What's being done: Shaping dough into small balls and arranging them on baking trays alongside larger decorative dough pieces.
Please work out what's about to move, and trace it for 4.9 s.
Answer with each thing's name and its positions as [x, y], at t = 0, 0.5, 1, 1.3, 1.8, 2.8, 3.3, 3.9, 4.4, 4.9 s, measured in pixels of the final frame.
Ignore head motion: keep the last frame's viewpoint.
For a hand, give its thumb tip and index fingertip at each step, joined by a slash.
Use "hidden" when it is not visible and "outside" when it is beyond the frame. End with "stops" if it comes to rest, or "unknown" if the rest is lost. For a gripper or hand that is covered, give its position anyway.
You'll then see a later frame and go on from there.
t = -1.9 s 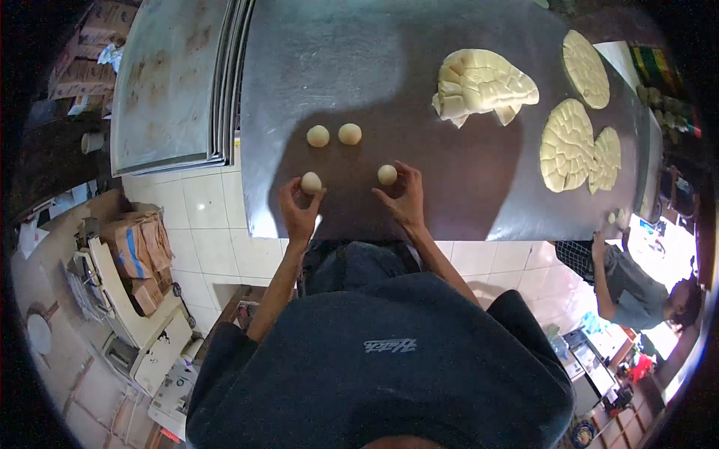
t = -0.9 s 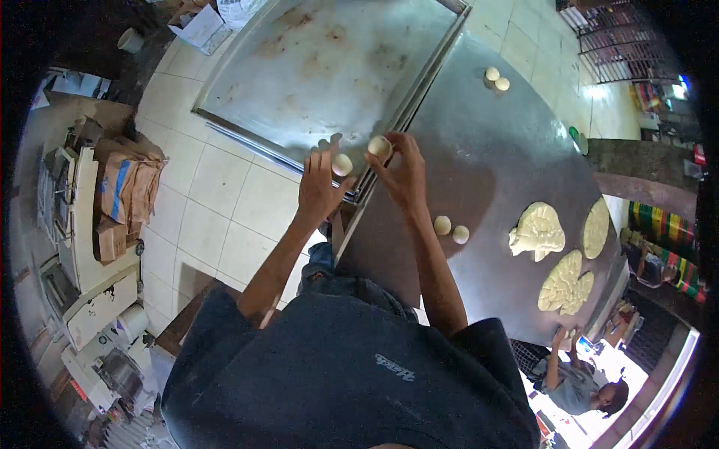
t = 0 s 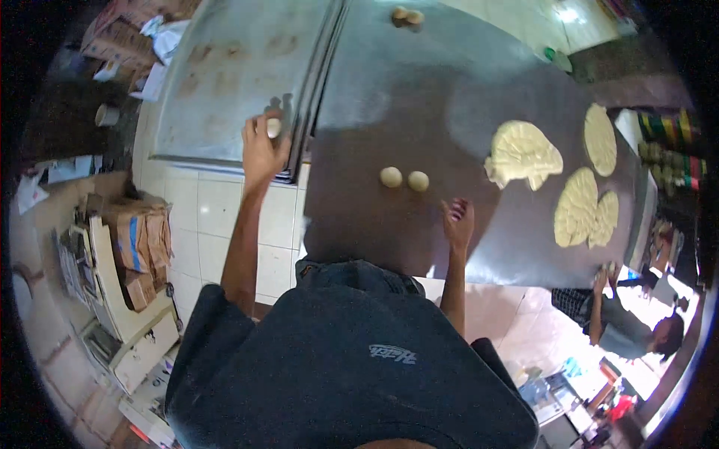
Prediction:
small dough ball: [391, 176] [373, 158] [279, 97] stops
small dough ball: [418, 181] [416, 177] [336, 108] [278, 66] [290, 70] stops
small dough ball: hidden hidden hidden hidden hidden hidden hidden [479, 217] [431, 189] [431, 189]
left hand: [301, 141]/[289, 118] [374, 161]/[370, 144] [291, 110]/[272, 83] [261, 123]/[250, 111] [299, 82]/[292, 59] [456, 179]/[450, 155] [476, 175]/[461, 154] [466, 204]/[455, 194] [478, 180]/[465, 149] [503, 150]/[493, 142]
right hand: [442, 202]/[455, 197] [404, 181]/[419, 166] [347, 123]/[370, 106] [289, 82]/[302, 59] [396, 180]/[412, 175] [491, 170]/[502, 176] [510, 173]/[519, 184] [473, 212]/[476, 210] [501, 165]/[501, 172] [517, 155]/[521, 151]

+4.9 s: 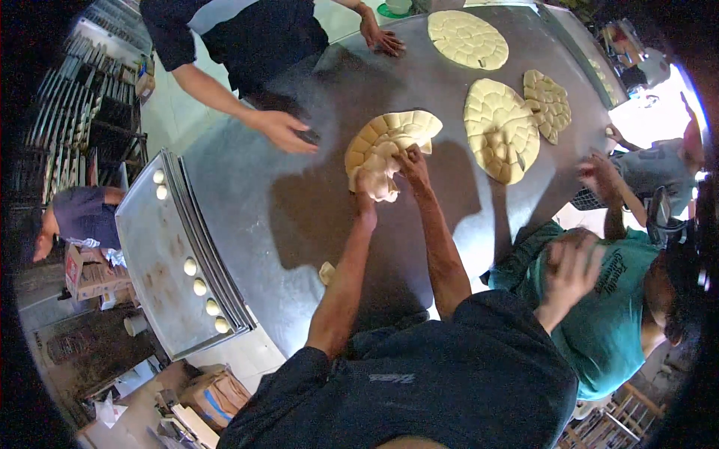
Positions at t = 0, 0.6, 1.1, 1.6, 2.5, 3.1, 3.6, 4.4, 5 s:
scored dough slab: [388, 146] [395, 172] [393, 173] [385, 163] stops
small dough ball: hidden hidden [395, 237] [307, 311] [300, 311] [295, 310] [305, 318] [215, 294] [188, 244]
small dough ball: hidden hidden [409, 319] [375, 305] hidden hidden [370, 294] [324, 286] [202, 243]
left hand: [367, 174]/[363, 169] [389, 233]/[390, 230] [400, 229]/[401, 228] [319, 310]/[310, 305] [296, 290]/[289, 290] [303, 301]/[296, 302] [320, 327]/[302, 324] [223, 290]/[205, 291] [193, 254]/[178, 253]
right hand: [392, 155]/[397, 145] [417, 221]/[427, 224] [414, 293]/[411, 292] [378, 294]/[388, 280] [404, 261]/[408, 248] [405, 257]/[412, 246] [371, 305]/[382, 282] [328, 288]/[336, 268] [211, 245]/[210, 228]

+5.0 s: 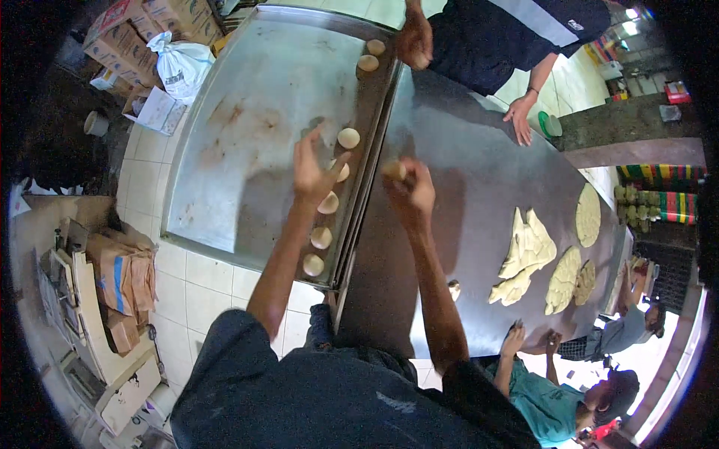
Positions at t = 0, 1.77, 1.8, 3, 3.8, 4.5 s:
small dough ball: [348, 137] [348, 137] [348, 137] [346, 145] [343, 152] [345, 153]
small dough ball: [394, 171] [353, 120] [353, 120] [353, 120] [353, 120] [352, 128]
left hand: [346, 157]/[320, 134] [287, 235]/[275, 226] [287, 236]/[275, 227] [297, 244]/[287, 239] [289, 246]/[280, 240] [294, 229]/[288, 221]
right hand: [387, 177]/[401, 163] [335, 171]/[346, 151] [334, 173]/[345, 152] [337, 182]/[345, 156] [342, 156]/[352, 138] [355, 130]/[370, 113]

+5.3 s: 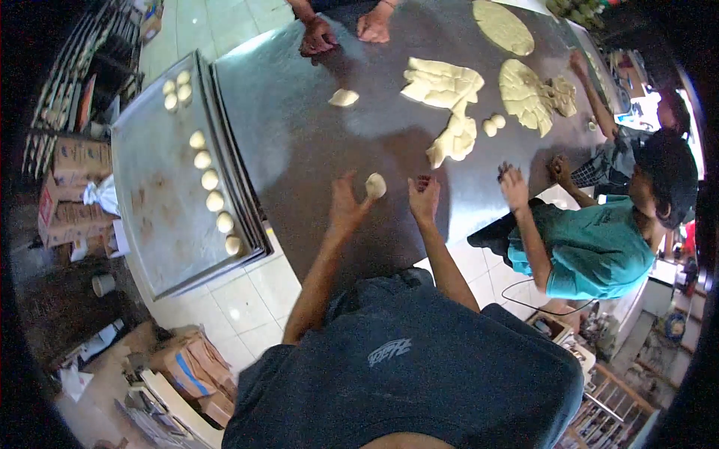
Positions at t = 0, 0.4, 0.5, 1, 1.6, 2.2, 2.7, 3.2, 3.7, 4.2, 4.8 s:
small dough ball: [375, 185] [335, 218] [318, 235] [315, 232] [326, 237] [314, 225] [323, 235] [187, 147] [192, 124] stops
small dough ball: hidden [393, 173] [364, 220] [394, 207] [392, 214] [375, 191] [378, 201] [318, 188] [188, 103] stops
small dough ball: [343, 98] [343, 98] [343, 98] [343, 98] [343, 98] [343, 98] [343, 98] [343, 98] [343, 98] [343, 98] [342, 140]
left hand: [369, 192]/[349, 173] [341, 217]/[329, 216] [323, 230]/[315, 233] [323, 214]/[310, 216] [316, 213]/[307, 219] [318, 222]/[305, 219] [335, 236]/[315, 228] [201, 141]/[181, 143] [199, 158]/[179, 162] [262, 195]/[251, 191] [359, 132]/[348, 133]
right hand: [411, 181]/[429, 179] [384, 176]/[397, 178] [372, 203]/[380, 199] [375, 200]/[381, 189] [386, 195]/[386, 187] [374, 192]/[378, 179] [371, 213]/[376, 188] [315, 194]/[326, 179] [196, 112]/[198, 95] [306, 161]/[317, 154] [447, 164]/[461, 163]

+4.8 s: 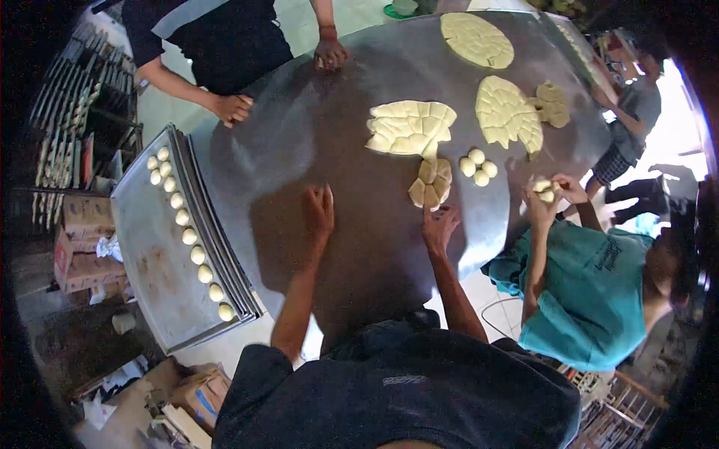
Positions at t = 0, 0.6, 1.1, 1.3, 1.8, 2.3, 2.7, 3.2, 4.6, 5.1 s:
small dough ball: [312, 205] [319, 241] [305, 296] [305, 276] [290, 283] [276, 289] [295, 294] [318, 300] [214, 319] [214, 319]
small dough ball: hidden hidden [371, 256] hidden hidden hidden hidden [367, 264] [209, 297] [203, 301]
left hand: [328, 192]/[320, 194] [325, 244]/[316, 242] [308, 284]/[298, 289] [308, 275]/[301, 278] [306, 280]/[301, 284] [289, 282]/[285, 288] [296, 279]/[289, 283] [324, 290]/[308, 289] [230, 312]/[206, 311] [225, 310]/[207, 308]
right hand: [425, 211]/[441, 207] [407, 189]/[408, 177] [364, 257]/[370, 239] [365, 244]/[368, 225] [373, 233]/[374, 220] [384, 223]/[386, 212] [380, 228]/[384, 221] [362, 261]/[366, 246] [217, 305]/[207, 288] [293, 262]/[300, 248]

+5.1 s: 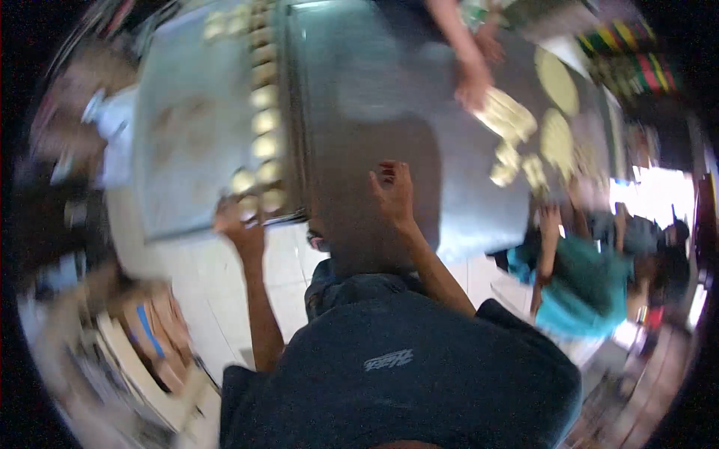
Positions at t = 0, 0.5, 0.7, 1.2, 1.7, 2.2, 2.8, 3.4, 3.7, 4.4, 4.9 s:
small dough ball: hidden hidden hidden [379, 223] [378, 195] [372, 225] [373, 231] [361, 234] [380, 229] [244, 151] [242, 153]
small dough ball: hidden hidden hidden hidden hidden hidden hidden [429, 212] [420, 213] [288, 142] [241, 130]
left hand: [262, 205]/[237, 196] [414, 193]/[403, 184] [440, 203]/[432, 198] [390, 214]/[378, 216] [380, 196]/[368, 191] [379, 208]/[373, 204] [375, 215]/[367, 216] [376, 244]/[355, 237] [391, 232]/[374, 221] [260, 161]/[228, 147] [245, 163]/[231, 153]
right hand: [376, 176]/[389, 165] [472, 173]/[474, 180] [439, 209]/[437, 204] [483, 175]/[481, 178] [389, 212]/[390, 205] [403, 206]/[405, 194] [436, 202]/[443, 195] [424, 230]/[438, 208] [414, 222]/[423, 203] [286, 154]/[295, 129] [310, 142]/[323, 126]

